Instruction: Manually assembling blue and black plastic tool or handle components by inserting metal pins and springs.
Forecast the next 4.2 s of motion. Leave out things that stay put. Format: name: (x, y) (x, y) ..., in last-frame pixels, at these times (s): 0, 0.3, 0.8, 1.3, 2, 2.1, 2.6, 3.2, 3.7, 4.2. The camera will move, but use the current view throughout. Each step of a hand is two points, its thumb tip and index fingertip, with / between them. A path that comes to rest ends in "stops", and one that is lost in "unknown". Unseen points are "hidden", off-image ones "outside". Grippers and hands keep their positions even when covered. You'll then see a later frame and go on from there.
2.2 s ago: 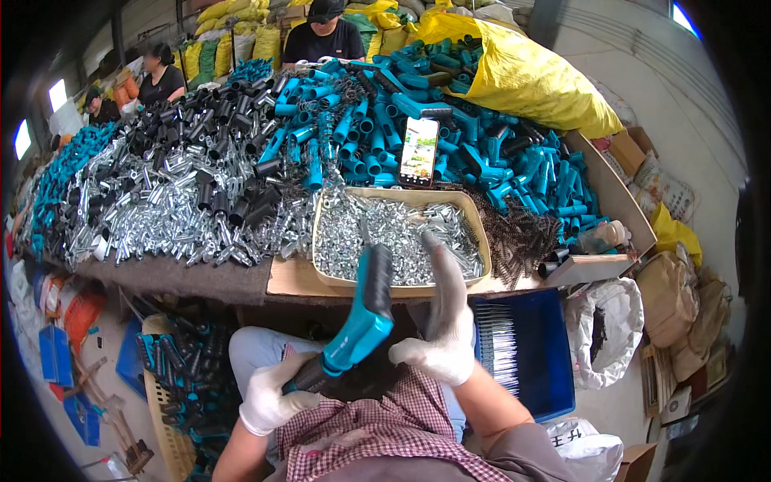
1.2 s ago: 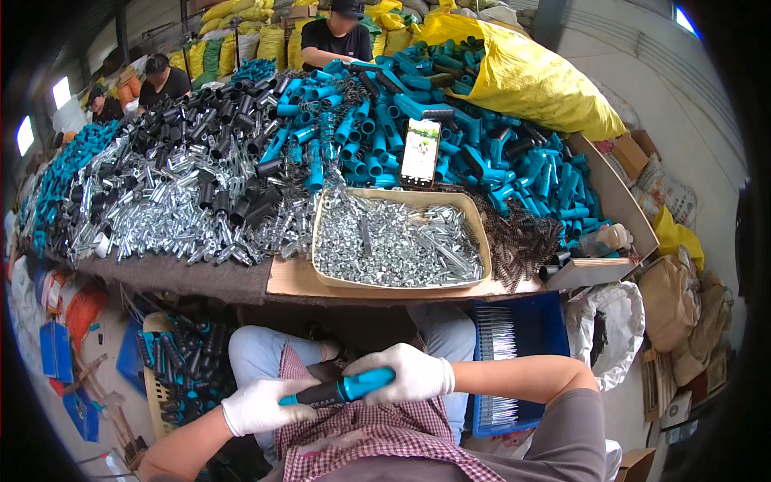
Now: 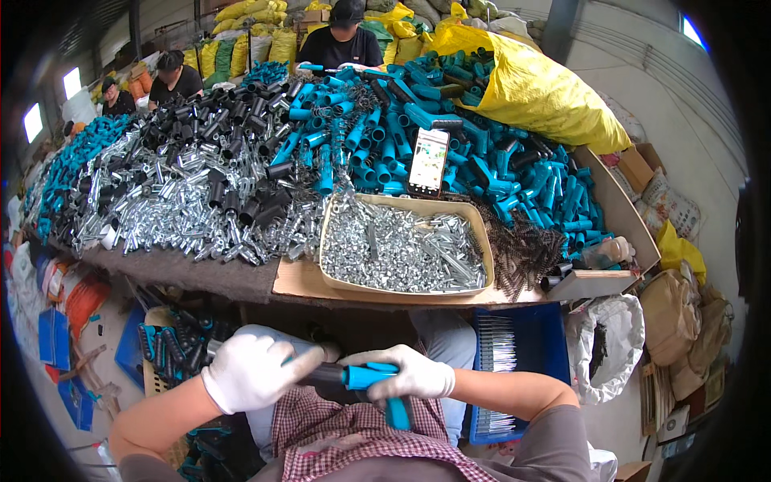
teal and black pistol-grip tool: (359, 377) (354, 371) (357, 400) (317, 344) (367, 395) (369, 392) (351, 365) (373, 379) (381, 384) (382, 385)
silver metal nozzle: hidden hidden hidden hidden hidden hidden hidden (294, 349) (305, 375) (317, 381)
left hand: (293, 381)/(312, 352) (298, 372)/(290, 353) (309, 414)/(304, 402) (300, 380)/(290, 369) (318, 414)/(312, 405) (308, 392)/(311, 378) (221, 257)/(218, 242) (301, 353)/(290, 343) (308, 380)/(305, 372) (312, 398)/(316, 386)
right hand: (371, 399)/(341, 366) (370, 347)/(347, 336) (381, 358)/(365, 335) (357, 381)/(337, 349) (369, 341)/(362, 331) (371, 354)/(369, 355) (335, 381)/(330, 361) (328, 380)/(329, 350) (336, 397)/(327, 377) (340, 400)/(331, 378)

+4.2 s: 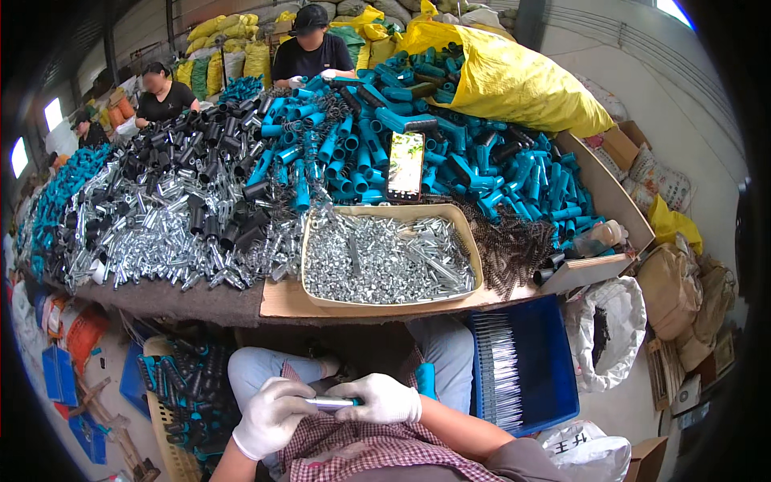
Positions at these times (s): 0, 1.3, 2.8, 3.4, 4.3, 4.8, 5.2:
teal and black pistol-grip tool: (379, 399) (382, 401) (331, 396) (333, 407) (342, 377) (341, 379) (335, 377)
left hand: (310, 418)/(312, 406) (302, 416)/(304, 401) (340, 413)/(322, 380) (334, 407)/(325, 386) (353, 386)/(344, 377) (352, 387)/(344, 378) (339, 390)/(332, 372)
right hand: (339, 417)/(329, 395) (336, 417)/(328, 392) (332, 367)/(331, 364) (334, 383)/(338, 380) (336, 354)/(338, 354) (338, 354)/(342, 349) (391, 351)/(380, 345)

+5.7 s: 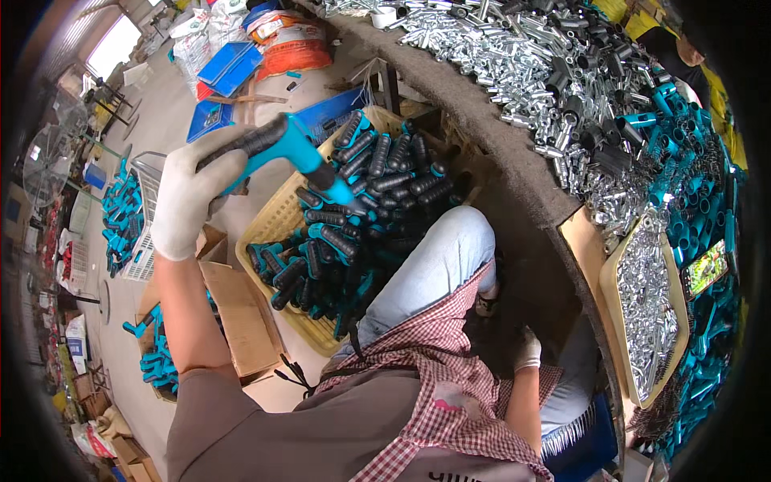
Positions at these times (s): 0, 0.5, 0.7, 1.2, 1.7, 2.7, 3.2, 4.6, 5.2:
slotted metal sleeve: hidden hidden hidden hidden hidden hidden hidden (610, 289) (538, 344)
thin metal tube: hidden hidden hidden hidden hidden hidden hidden (596, 289) (565, 287)
left hand: (240, 165)/(253, 145) (328, 222)/(306, 220) (337, 221)/(330, 212) (580, 163)/(582, 150) (605, 104)/(593, 90) (575, 43)/(576, 45) (542, 61)/(519, 53) (598, 284)/(620, 282) (582, 267)/(584, 282)
right hand: (512, 335)/(514, 326) (525, 329)/(522, 322) (530, 313)/(523, 303) (621, 309)/(635, 296) (626, 306)/(641, 295) (622, 306)/(639, 295) (617, 311)/(633, 298) (608, 319)/(616, 300) (542, 357)/(544, 339)

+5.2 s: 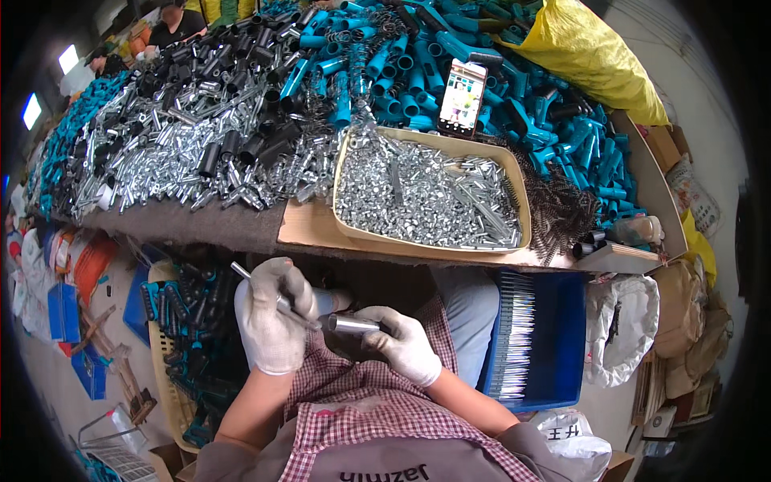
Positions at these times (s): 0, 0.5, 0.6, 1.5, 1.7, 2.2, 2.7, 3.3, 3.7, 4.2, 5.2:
slotted metal sleeve: (353, 325) (345, 330) (329, 333) (352, 316) (355, 322) (361, 360) (365, 349) (361, 344) (346, 318) (340, 319) (348, 352)
thin metal tube: (277, 298) (319, 321) (308, 322) (307, 295) (328, 311) hidden hidden hidden hidden hidden hidden
dark coil spring: hidden hidden hidden (401, 324) (379, 329) (375, 360) (379, 346) (377, 339) (359, 303) (353, 308) (366, 346)
metal plunger rod: hidden hidden hidden hidden hidden hidden hidden (524, 315) (385, 339) (372, 349) (417, 331)
left hand: (268, 276)/(297, 272) (355, 338)/(350, 293) (355, 349)/(336, 290) (299, 294)/(300, 256) (326, 310)/(324, 279) (371, 375)/(376, 352) (360, 360)/(360, 341) (359, 355)/(357, 336) (349, 343)/(341, 314) (334, 335)/(334, 315) (342, 365)/(341, 342)
right hand: (363, 332)/(358, 315) (372, 329)/(356, 334) (386, 296)/(384, 286) (409, 336)/(409, 316) (400, 336)/(390, 321) (386, 356)/(375, 348) (511, 341)/(511, 332) (515, 318)/(518, 313) (390, 345)/(380, 328) (375, 358)/(374, 342) (430, 336)/(427, 326)

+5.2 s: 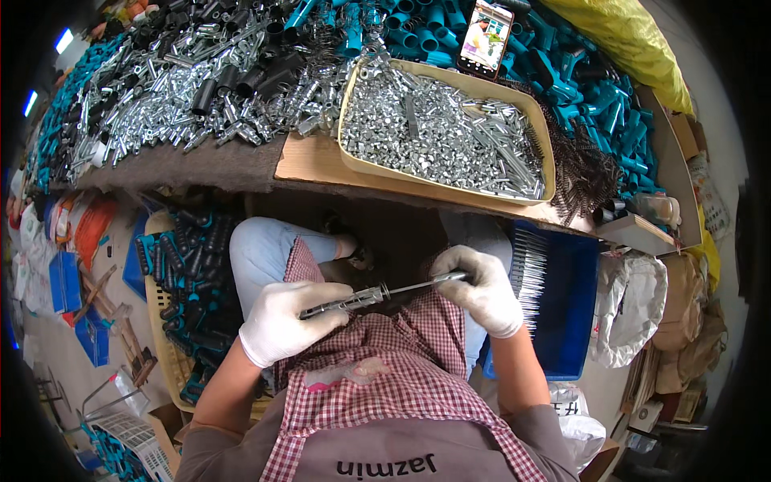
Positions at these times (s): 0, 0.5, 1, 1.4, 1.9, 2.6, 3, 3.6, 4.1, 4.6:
slotted metal sleeve: (349, 302) (357, 308) (366, 297) (340, 285) (348, 284) (363, 270) (335, 267) (299, 265) (336, 309) (334, 326)
dark coil spring: (370, 296) (378, 302) (384, 293) (358, 276) (367, 276) (383, 261) (353, 258) (317, 253) (355, 306) hidden
metal plunger rod: (428, 283) (409, 292) hidden hidden hidden hidden hidden hidden hidden hidden
teal plastic tube housing: (300, 12) (300, 12) (300, 12) (300, 12) (300, 12) (300, 12) (300, 19) outside (415, 291) (378, 317)
left hand: (342, 317)/(343, 291) (352, 326)/(353, 300) (366, 316)/(364, 294) (334, 301)/(332, 283) (344, 300)/(341, 279) (360, 288)/(355, 263) (330, 287)/(326, 261) (296, 287)/(291, 259) (340, 330)/(336, 293) (358, 346)/(361, 303)
right hand: (442, 289)/(439, 278) (406, 298)/(399, 284) (415, 277)/(369, 264) (531, 153)/(513, 138) (544, 87)/(554, 72) (423, 24)/(423, 24) (305, 5)/(300, 5) (329, 12)/outside (428, 308)/(425, 268) (388, 327)/(374, 291)

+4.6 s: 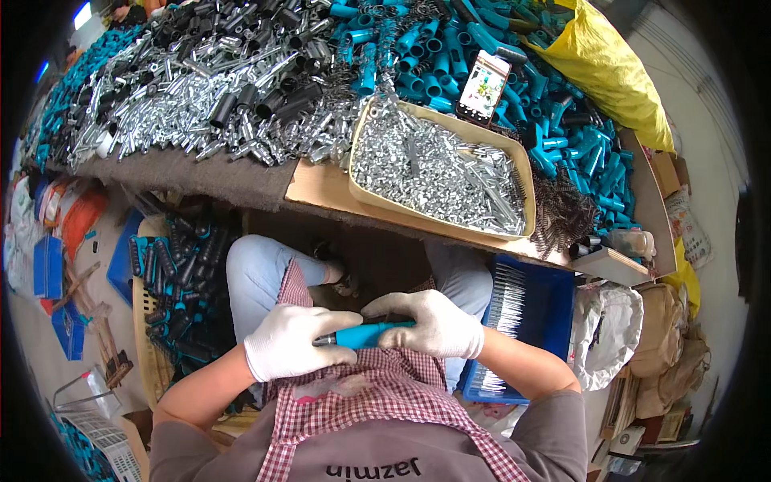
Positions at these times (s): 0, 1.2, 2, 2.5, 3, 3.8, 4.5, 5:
teal plastic tube housing: (371, 334) (363, 309) (332, 324) (352, 334) (369, 300) (373, 301) (366, 309) (367, 298)
left hand: (352, 359)/(357, 319) (357, 336)/(356, 297) (332, 339)/(328, 312) (345, 351)/(339, 330) (350, 326)/(355, 291) (357, 327)/(359, 292) (361, 327)/(370, 266) (367, 319)/(363, 269)
right hand: (381, 342)/(368, 310) (421, 238)/(417, 229) (356, 326)/(352, 316) (367, 346)/(370, 329) (427, 214)/(433, 206) (436, 194)/(442, 186) (377, 306)/(375, 286) (389, 300)/(379, 273)

